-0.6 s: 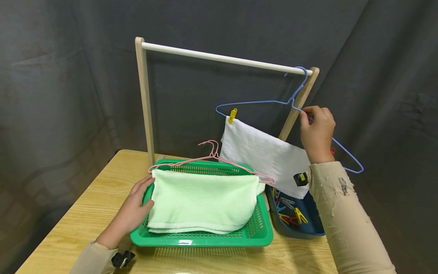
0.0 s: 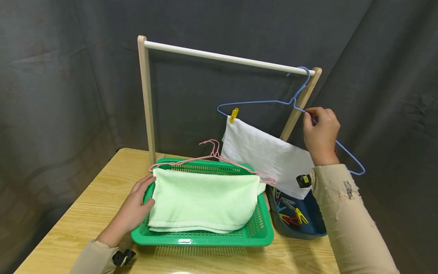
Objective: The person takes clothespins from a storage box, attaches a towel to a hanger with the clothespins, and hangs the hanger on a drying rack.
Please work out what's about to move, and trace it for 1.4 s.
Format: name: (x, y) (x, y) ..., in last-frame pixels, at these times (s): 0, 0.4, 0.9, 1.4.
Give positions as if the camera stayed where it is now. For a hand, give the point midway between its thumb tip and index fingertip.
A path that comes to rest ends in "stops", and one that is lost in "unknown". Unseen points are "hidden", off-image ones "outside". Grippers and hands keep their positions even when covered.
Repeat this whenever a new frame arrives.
right hand: (313, 110) (322, 113) (327, 131) (313, 163)

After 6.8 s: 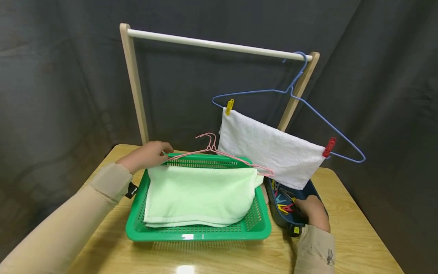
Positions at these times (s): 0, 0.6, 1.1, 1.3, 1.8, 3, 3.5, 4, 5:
pink wire hanger: (209, 148) (209, 149) (207, 150) (205, 150) (202, 145) (211, 134) (212, 127) (208, 118) (211, 121)
light green towel: (200, 195) (200, 195) (200, 195) (199, 195) (199, 196) (198, 192) (202, 188) (203, 183) (205, 185)
yellow clothespin: (294, 200) (294, 201) (295, 202) (295, 202) (296, 201) (298, 191) (301, 193) (302, 180) (299, 170)
left hand: (173, 156) (176, 162) (174, 161) (172, 161) (168, 159) (166, 152) (163, 146) (159, 141) (162, 144)

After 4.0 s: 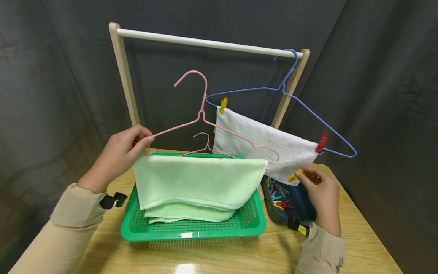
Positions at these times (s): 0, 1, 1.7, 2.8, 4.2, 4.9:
yellow clothespin: (295, 176) (291, 166) (278, 169) (271, 163) (264, 156) (262, 157)
right hand: (305, 172) (305, 166) (298, 170) (287, 162) (276, 157) (272, 156)

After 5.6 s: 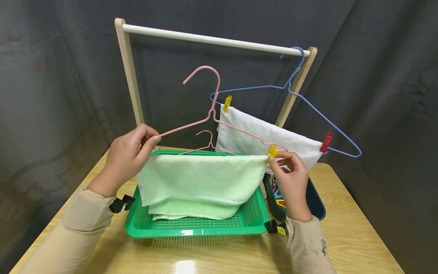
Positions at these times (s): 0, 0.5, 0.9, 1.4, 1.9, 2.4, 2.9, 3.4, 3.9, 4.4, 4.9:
pink wire hanger: (211, 116) (212, 116) (211, 116) (212, 117) (214, 119) (216, 124) (222, 124) (219, 121) stops
yellow clothespin: (272, 152) (273, 153) (274, 155) (275, 156) (278, 160) (281, 160) (280, 160) (278, 156) (277, 156) stops
left hand: (158, 140) (160, 140) (160, 140) (159, 140) (161, 143) (163, 150) (166, 147) (163, 146) stops
right hand: (276, 157) (278, 157) (283, 157) (295, 156) (295, 156) (298, 154) (298, 155) (296, 161) (283, 177) (280, 186) (280, 190)

